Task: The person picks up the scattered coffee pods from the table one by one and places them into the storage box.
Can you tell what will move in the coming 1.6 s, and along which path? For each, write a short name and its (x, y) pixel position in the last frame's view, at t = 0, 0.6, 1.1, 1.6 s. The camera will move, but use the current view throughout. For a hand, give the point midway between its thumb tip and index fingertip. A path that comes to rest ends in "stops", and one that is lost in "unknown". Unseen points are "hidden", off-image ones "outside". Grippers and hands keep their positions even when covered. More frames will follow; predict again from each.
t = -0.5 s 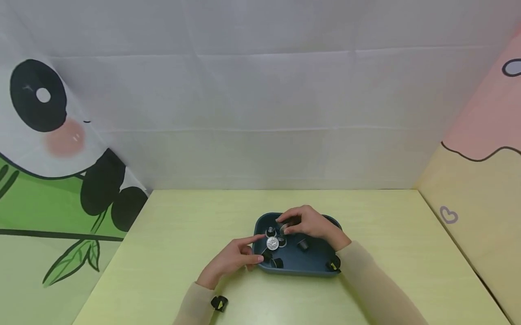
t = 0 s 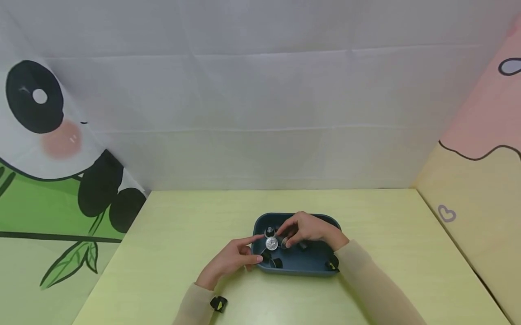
right hand: (273, 240) (273, 241) (274, 234) (296, 222)

